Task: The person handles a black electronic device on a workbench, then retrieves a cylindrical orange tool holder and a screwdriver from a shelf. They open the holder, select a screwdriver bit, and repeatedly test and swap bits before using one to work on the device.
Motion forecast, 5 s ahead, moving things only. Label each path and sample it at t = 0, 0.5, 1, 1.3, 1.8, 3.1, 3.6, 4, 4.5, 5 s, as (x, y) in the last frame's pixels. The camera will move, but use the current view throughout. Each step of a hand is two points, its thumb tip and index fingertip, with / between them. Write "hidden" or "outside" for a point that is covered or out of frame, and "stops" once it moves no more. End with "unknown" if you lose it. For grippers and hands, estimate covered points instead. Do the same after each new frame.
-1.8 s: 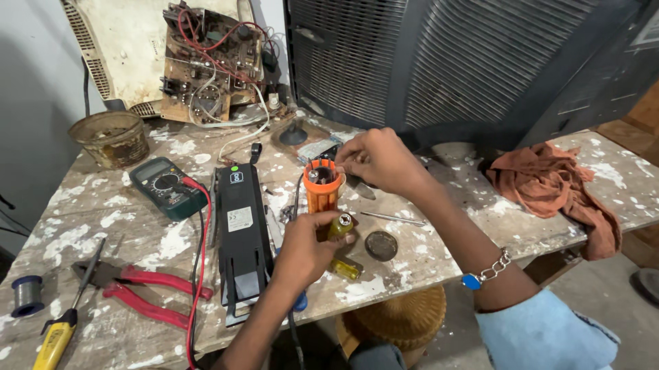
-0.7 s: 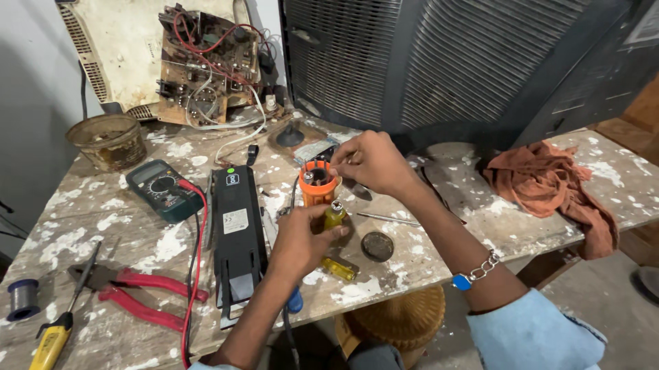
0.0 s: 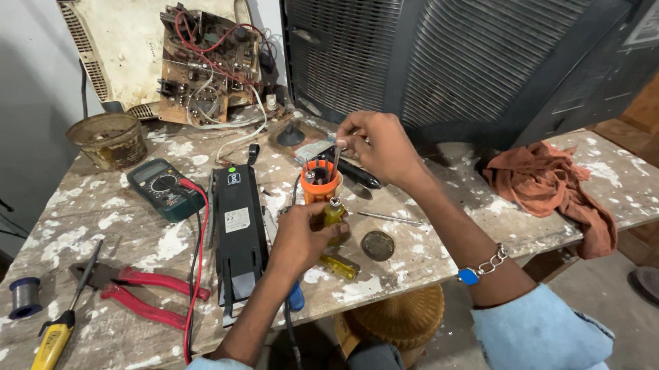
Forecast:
long metal screwdriver bit: (337, 159) (339, 138) (366, 149) (362, 161) (355, 162) (348, 161) (348, 162) (351, 160) (356, 159) (346, 169)
left hand: (346, 228)/(341, 221) (345, 226)/(340, 217) (347, 225)/(340, 216) (346, 225)/(337, 215) (348, 224)/(338, 211) (350, 223)/(339, 213) (352, 222)/(339, 211) (352, 222)/(334, 211) (355, 225)/(336, 209) (351, 221)/(332, 212)
right hand: (341, 140)/(341, 137) (354, 91)/(350, 98) (395, 109)/(385, 116) (385, 114)/(379, 119) (375, 116)/(367, 121) (359, 123)/(351, 126) (361, 123)/(352, 128) (369, 130)/(361, 129) (363, 137)/(352, 134) (353, 152)/(341, 147)

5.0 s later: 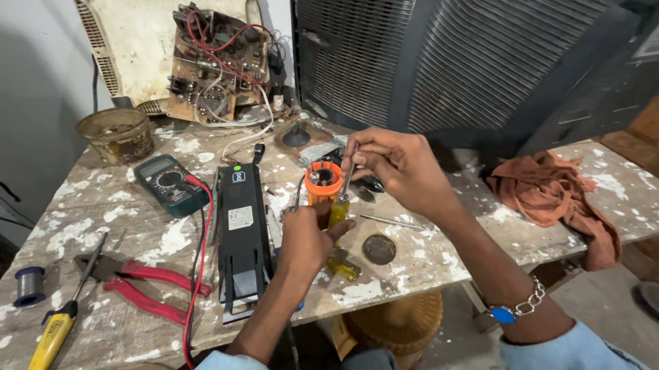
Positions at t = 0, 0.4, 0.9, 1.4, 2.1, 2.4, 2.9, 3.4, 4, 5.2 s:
yellow screwdriver handle: (339, 213) (339, 212) (336, 210) (338, 211) (340, 215) (339, 212) (339, 213) (340, 212) (336, 210) (348, 190)
long metal screwdriver bit: (349, 173) (351, 173) (344, 165) (349, 165) (350, 169) (349, 168) (350, 167) (353, 168) (344, 164) (260, 190)
left hand: (352, 225)/(333, 215) (354, 224)/(336, 214) (349, 223)/(339, 216) (352, 223)/(340, 217) (352, 224)/(341, 215) (352, 224)/(338, 219) (352, 224)/(341, 217) (353, 225)/(339, 217) (350, 223)/(340, 215) (298, 184)/(318, 190)
right hand: (357, 157)/(345, 151) (359, 157)/(347, 152) (347, 201)/(337, 183) (343, 200)/(335, 194) (338, 207)/(342, 199) (344, 202)/(331, 197) (341, 205)/(329, 195) (346, 199)/(336, 199) (341, 195)/(334, 190) (363, 200)/(362, 178)

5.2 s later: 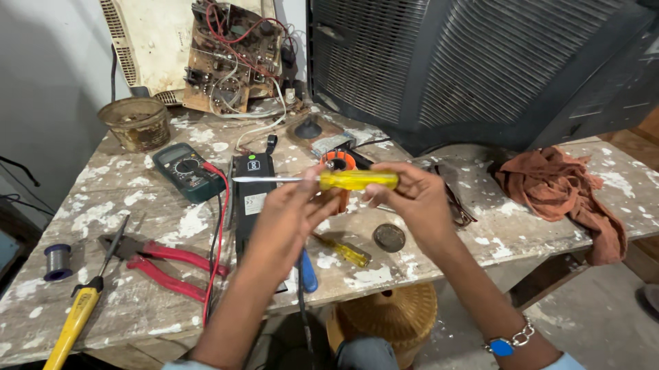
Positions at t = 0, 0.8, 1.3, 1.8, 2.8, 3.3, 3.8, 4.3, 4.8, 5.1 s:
yellow screwdriver handle: (358, 181) (367, 169) (374, 164) (373, 167) (369, 175) (366, 181) (350, 192) (347, 197) (348, 201) (341, 206)
long metal screwdriver bit: (273, 179) (285, 179) (280, 172) (280, 175) (285, 181) (280, 180) (258, 175) (260, 156) (265, 145) (263, 148)
left hand: (310, 173)/(329, 180) (259, 174)/(280, 174) (247, 170)/(268, 170) (249, 171)/(270, 171) (271, 177)/(290, 175) (269, 173)/(290, 174) (306, 181)/(307, 170) (302, 179)/(315, 171) (311, 175)/(327, 167) (309, 184)/(323, 175)
right hand: (372, 190)/(372, 169) (388, 169)/(385, 156) (394, 167)/(393, 151) (394, 168)/(392, 153) (389, 177)/(384, 163) (379, 184)/(374, 172) (344, 205)/(341, 177) (339, 206)/(344, 181) (347, 205)/(336, 186) (355, 205)/(332, 203)

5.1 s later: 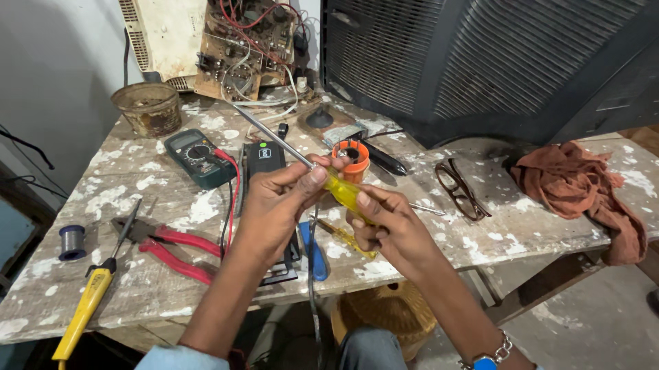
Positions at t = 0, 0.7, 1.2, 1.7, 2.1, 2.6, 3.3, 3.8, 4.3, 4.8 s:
yellow screwdriver handle: (349, 196) (371, 172) (415, 138) (355, 164) (328, 174) (313, 166) (294, 162) (312, 160) (395, 139) (362, 202)
long metal screwdriver bit: (273, 136) (274, 167) (339, 206) (309, 231) (299, 238) (296, 237) (295, 235) (298, 231) (314, 204) (277, 193)
left hand: (317, 173)/(332, 164) (323, 176)/(333, 156) (299, 269)/(258, 189) (304, 278)/(262, 221) (305, 278)/(268, 225) (265, 237)/(270, 220) (264, 230)/(274, 217) (276, 238)/(283, 221) (283, 234)/(286, 219) (312, 199)/(320, 183)
right hand: (363, 195)/(340, 193) (377, 175)/(362, 163) (415, 142)/(392, 142) (348, 181)/(335, 171) (316, 193)/(313, 184) (283, 191)/(302, 161) (282, 198)/(281, 174) (280, 176)/(309, 167) (375, 127)/(375, 134) (369, 196)/(348, 192)

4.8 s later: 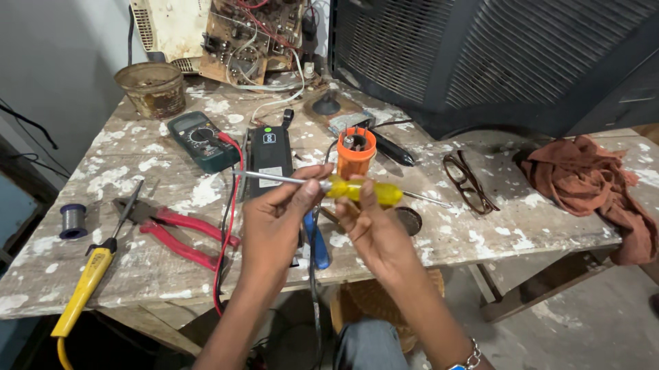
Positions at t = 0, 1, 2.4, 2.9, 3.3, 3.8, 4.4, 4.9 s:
yellow screwdriver handle: (364, 191) (340, 206) (363, 194) (359, 198) (361, 198) (369, 197) (358, 198) (371, 207)
long metal screwdriver bit: (278, 179) (284, 114) (322, 116) (316, 116) (317, 116) (324, 125) (311, 132) (278, 115)
left hand: (313, 185)/(322, 170) (303, 141)/(323, 141) (333, 161)/(344, 133) (331, 167)/(331, 143) (335, 169)/(334, 150) (341, 168)/(340, 143) (329, 153)/(339, 147) (294, 125)/(306, 123)
right hand: (371, 185)/(350, 180) (335, 205)/(317, 201) (345, 201)/(351, 172) (341, 207)/(352, 176) (342, 205)/(358, 176) (350, 199)/(363, 170) (345, 186)/(339, 166) (347, 196)/(353, 171)

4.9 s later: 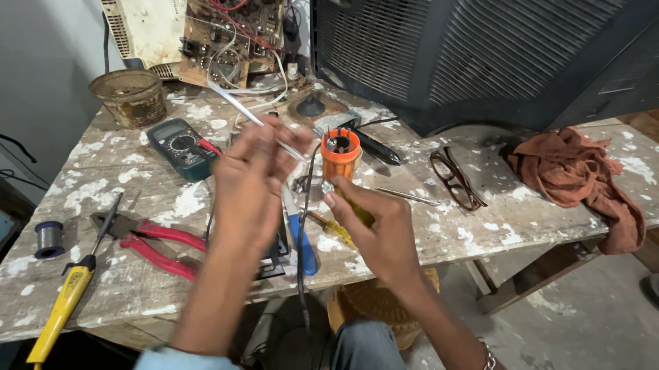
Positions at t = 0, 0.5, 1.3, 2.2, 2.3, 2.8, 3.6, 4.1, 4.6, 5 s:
yellow screwdriver handle: (355, 209) (342, 211) (353, 219) stops
long metal screwdriver bit: (255, 120) (287, 138) (348, 161) (365, 128) (364, 131) (372, 143) (362, 158) (363, 152) (361, 149) (385, 99)
left hand: (272, 129)/(285, 127) (291, 150)/(306, 139) (337, 179)/(347, 171) (356, 165)/(328, 111) (355, 174)/(331, 116) (356, 186)/(330, 127) (349, 194)/(328, 134) (349, 189)/(328, 133) (351, 185)/(333, 132) (351, 169)/(326, 124)
right hand: (330, 199)/(337, 173) (331, 213)/(330, 187) (354, 172)/(349, 158) (373, 99)/(368, 97) (373, 103)/(366, 101) (384, 115)/(375, 113) (374, 143)/(363, 134) (372, 149)/(365, 136) (365, 137)/(358, 133) (443, 72)/(427, 74)

